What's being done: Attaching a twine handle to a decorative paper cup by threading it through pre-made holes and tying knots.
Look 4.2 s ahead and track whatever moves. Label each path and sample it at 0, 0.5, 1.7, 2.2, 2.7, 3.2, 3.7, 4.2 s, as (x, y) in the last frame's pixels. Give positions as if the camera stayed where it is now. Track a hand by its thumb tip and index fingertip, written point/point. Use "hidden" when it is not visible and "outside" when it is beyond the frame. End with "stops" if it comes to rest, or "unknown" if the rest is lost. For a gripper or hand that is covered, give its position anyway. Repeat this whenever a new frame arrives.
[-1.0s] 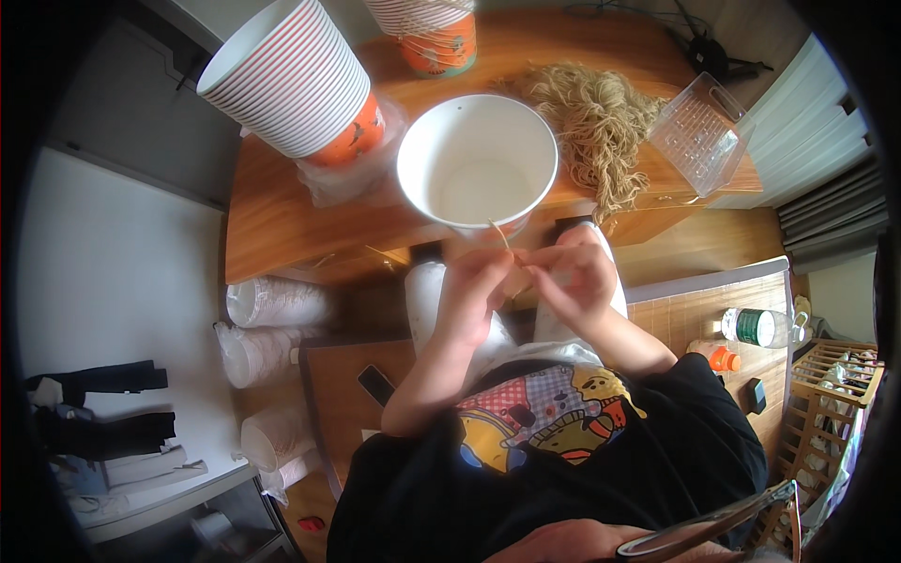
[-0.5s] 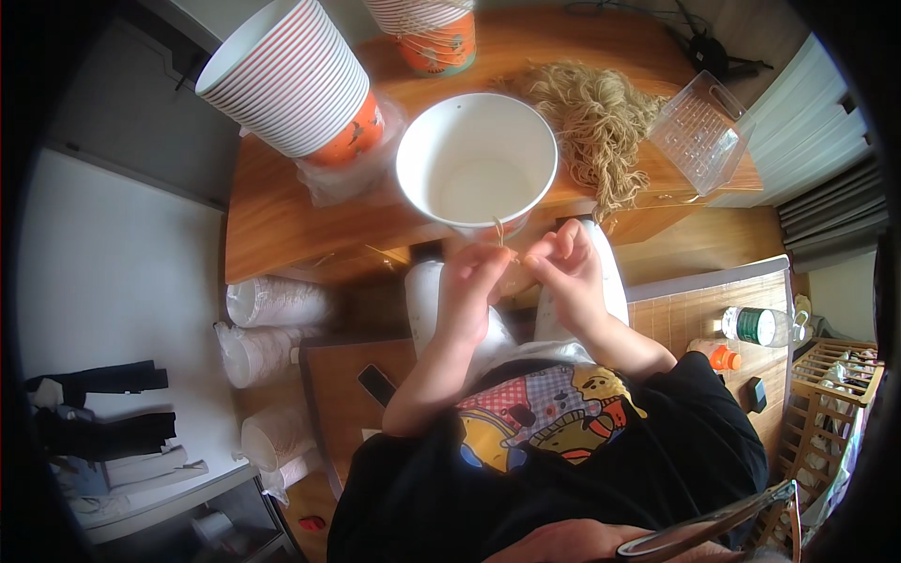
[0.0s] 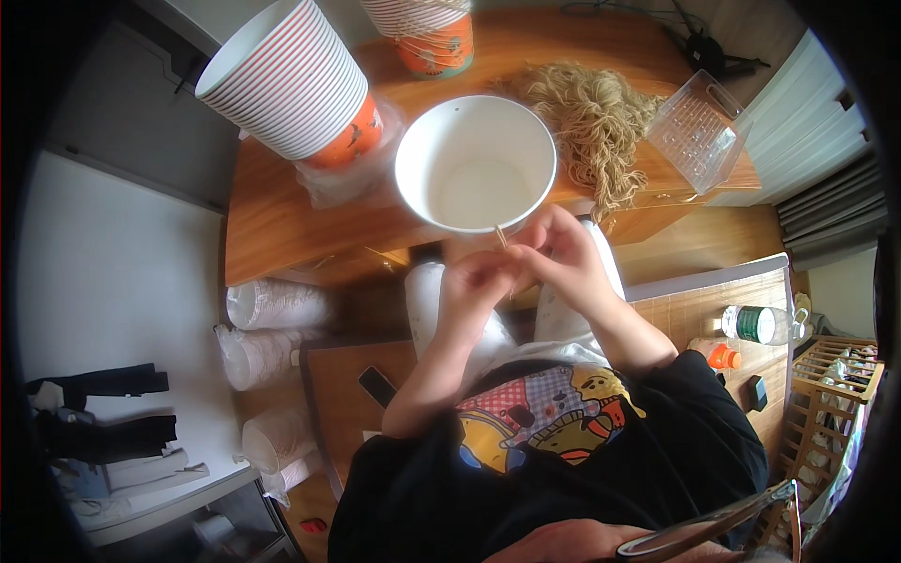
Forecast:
left hand: (516, 265)/(516, 258) (517, 269)/(525, 262) (502, 253)/(511, 257) (503, 258)/(511, 260) (518, 277)/(523, 266) (511, 278)/(518, 271) (509, 288)/(517, 278) (517, 280)/(520, 275)
right hand: (520, 247)/(544, 239) (516, 243)/(546, 227) (528, 266)/(569, 264) (537, 251)/(567, 245) (513, 254)/(541, 245) (531, 248)/(541, 246) (530, 301)/(528, 296) (530, 296)/(529, 293)

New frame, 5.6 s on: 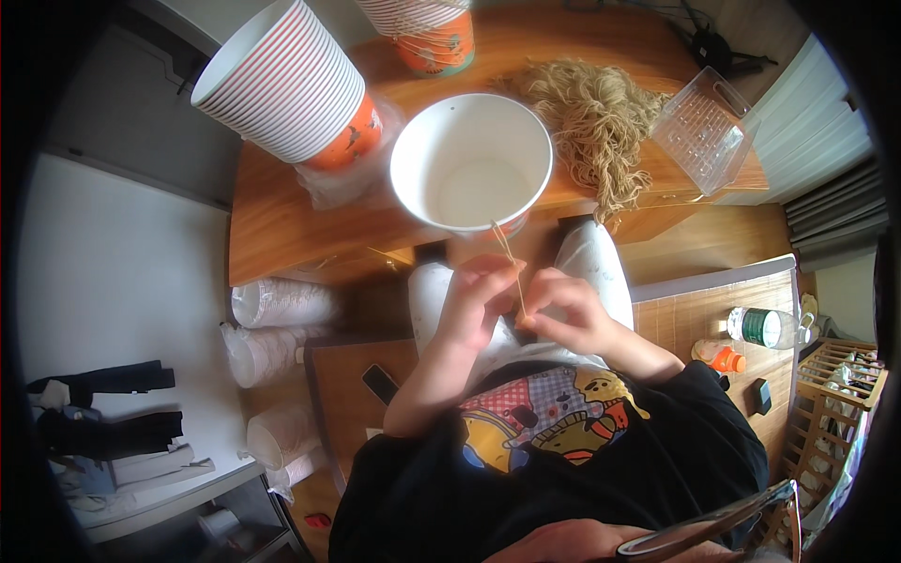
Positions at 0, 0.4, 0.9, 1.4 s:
white and orange paper cup: (472, 163) (473, 167) (480, 167) (531, 239)
strand of tan twine: (515, 270) (512, 295) (509, 298) (561, 288)
left hand: (508, 267)/(517, 264) (490, 237)/(501, 243) (487, 241)/(499, 241) (473, 315)/(487, 280)
right hand: (528, 323)/(528, 320) (532, 356)/(532, 356) (532, 364)/(531, 364) (678, 261)/(637, 274)

